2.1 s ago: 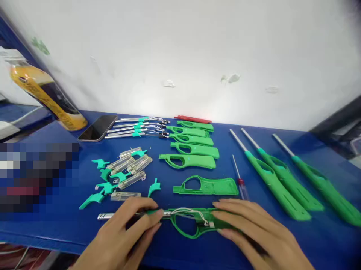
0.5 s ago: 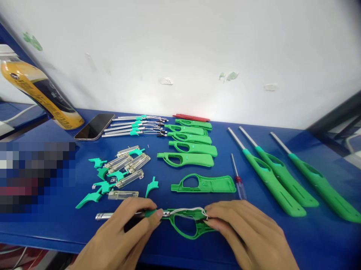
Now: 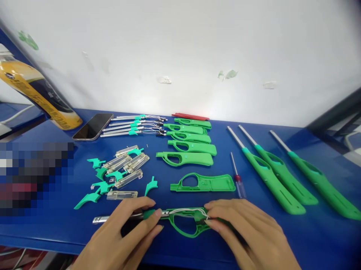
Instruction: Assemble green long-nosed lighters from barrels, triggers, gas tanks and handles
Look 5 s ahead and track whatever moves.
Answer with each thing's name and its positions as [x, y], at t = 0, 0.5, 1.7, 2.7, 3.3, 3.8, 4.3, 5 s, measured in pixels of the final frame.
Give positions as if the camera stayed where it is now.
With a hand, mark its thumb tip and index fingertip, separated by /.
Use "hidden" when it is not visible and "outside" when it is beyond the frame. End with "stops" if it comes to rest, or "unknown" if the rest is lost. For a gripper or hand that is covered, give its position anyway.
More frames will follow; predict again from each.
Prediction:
metal barrel with teal collar and wires: [146, 215] [151, 216] [124, 219] [124, 219] [151, 217] [158, 219] [127, 218] [127, 218]
teal plastic trigger: [151, 185] [151, 185] [151, 185] [151, 185] [151, 185] [170, 215] [193, 227] [194, 229]
left hand: [151, 230]/[161, 217] [157, 221]/[177, 214] [171, 224]/[183, 217] [170, 222]/[183, 212] [156, 191]/[155, 178] [152, 206]/[168, 202] [164, 225]/[190, 220] [171, 230]/[187, 222]
right hand: [215, 219]/[209, 217] [217, 218]/[209, 219] [217, 221]/[211, 221] [215, 222]/[209, 220] [217, 224]/[209, 221] [216, 223]/[209, 220] [213, 225]/[208, 224] [213, 231]/[207, 229]

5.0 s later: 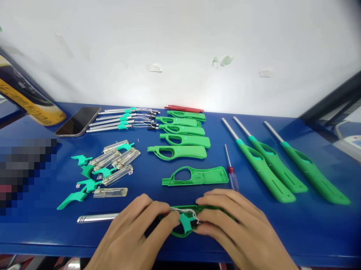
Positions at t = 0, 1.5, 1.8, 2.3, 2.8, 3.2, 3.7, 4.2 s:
metal barrel with teal collar and wires: [112, 217] [112, 217] [112, 217] [112, 217] [112, 217] [112, 217] [112, 217] [127, 215]
left hand: [162, 226]/[178, 216] [152, 220]/[177, 212] [151, 223]/[178, 213] [147, 217]/[178, 212] [149, 223]/[178, 216] [169, 231]/[183, 218] [165, 234]/[181, 221] [132, 216]/[157, 214]
right hand: [203, 225]/[198, 222] [203, 225]/[201, 225] [201, 226]/[199, 224] [199, 225]/[201, 223] [196, 228]/[201, 225] [207, 220]/[202, 224] [203, 218]/[201, 222] [196, 229]/[195, 211]

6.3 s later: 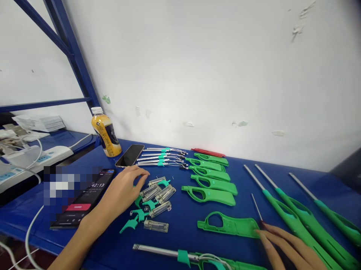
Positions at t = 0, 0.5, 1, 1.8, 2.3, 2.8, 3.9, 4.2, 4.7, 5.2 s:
clear plastic gas tank: [161, 209] [161, 209] [161, 209] [161, 209] [161, 209] [161, 209] [166, 201] [167, 195] [170, 193] [191, 221]
left hand: [148, 174]/[150, 177] [145, 174]/[148, 174] [159, 179]/[161, 180] [165, 204]/[161, 210] [160, 193]/[161, 201] [158, 188]/[158, 195] [168, 202]/[160, 206] [171, 197]/[164, 201] [171, 196]/[166, 198] [188, 224]/[195, 218]

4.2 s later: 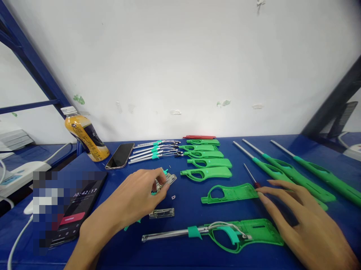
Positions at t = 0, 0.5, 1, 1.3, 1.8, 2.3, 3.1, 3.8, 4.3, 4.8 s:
clear plastic gas tank: [166, 182] [169, 180] [194, 199] [211, 208] [236, 193] [234, 198] [227, 209] [227, 212] [224, 213] [224, 214]
small metal valve lever: [173, 197] [173, 197] [173, 197] [173, 196] [174, 196] [185, 191] [216, 205] [210, 203] [214, 209] [216, 211]
left hand: [171, 182]/[164, 189] [170, 181]/[166, 185] [192, 201]/[197, 195] [203, 211]/[205, 183] [170, 194]/[173, 196] [181, 190]/[184, 198] [215, 200]/[218, 209] [210, 192]/[205, 206] [215, 198]/[208, 212] [217, 198]/[208, 214]
right hand: [262, 199]/[257, 191] [262, 199]/[258, 192] [248, 221]/[240, 203] [219, 214]/[210, 204] [240, 198]/[233, 188] [237, 202]/[230, 195] [235, 212]/[225, 204] [239, 213]/[226, 203] [239, 215]/[224, 205] [243, 215]/[225, 204]

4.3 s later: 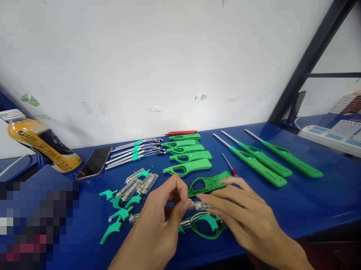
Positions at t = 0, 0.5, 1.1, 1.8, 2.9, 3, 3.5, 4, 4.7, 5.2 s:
metal barrel with teal collar and wires: [183, 225] [183, 225] [183, 225] [183, 225] [149, 237] [149, 237] [147, 238] [147, 238] [150, 224] [150, 223]
clear plastic gas tank: [203, 205] [203, 206] [203, 209] [229, 185] [229, 222] [227, 221] [227, 225] [226, 220] [222, 213] [220, 211]
small metal valve lever: [191, 204] [193, 206] [193, 209] [224, 183] hidden hidden hidden hidden hidden hidden
left hand: [192, 193]/[186, 208] [193, 193]/[185, 211] [196, 194]/[176, 217] [201, 192]/[199, 195] [188, 217]/[202, 228] [186, 219]/[202, 227] [184, 221]/[204, 221] [185, 220]/[203, 226] [181, 221]/[199, 227] [179, 219]/[197, 225]
right hand: [215, 205]/[200, 199] [219, 204]/[202, 198] [228, 204]/[198, 198] [231, 191]/[221, 186] [225, 205]/[214, 213] [224, 204]/[215, 212] [222, 207]/[216, 208] [224, 206]/[215, 208] [223, 200]/[211, 202] [224, 199]/[212, 202]

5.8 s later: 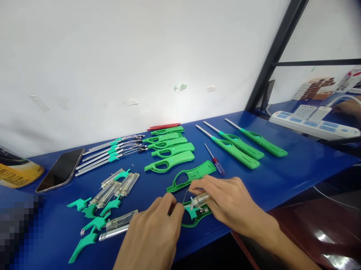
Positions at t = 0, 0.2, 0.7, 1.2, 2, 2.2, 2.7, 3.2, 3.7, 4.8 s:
open green lighter handle half: [201, 213] [201, 213] [202, 213] [202, 212] [208, 209] [208, 209] [208, 209] [208, 209] [208, 209] [199, 213]
metal barrel with teal collar and wires: [125, 229] [126, 229] [128, 228] [128, 227] [133, 227] [134, 227] [135, 227] [138, 226] [138, 225] [135, 228]
clear plastic gas tank: [200, 200] [201, 200] [202, 201] [204, 201] [207, 190] [205, 191] [204, 192] [203, 194] [202, 195] [202, 202]
left hand: [161, 216]/[177, 221] [161, 217]/[178, 222] [162, 220]/[182, 217] [158, 224]/[182, 214] [185, 195]/[194, 191] [188, 196]/[195, 197] [188, 196]/[196, 195] [189, 198]/[199, 198] [187, 202]/[199, 200] [185, 223]/[187, 202]
right hand: [201, 188]/[192, 191] [201, 189]/[192, 189] [198, 191]/[192, 192] [199, 192]/[192, 192] [211, 188]/[210, 195] [207, 187]/[209, 198] [205, 188]/[206, 197] [204, 191]/[204, 198] [204, 193]/[204, 200] [201, 204]/[199, 201]

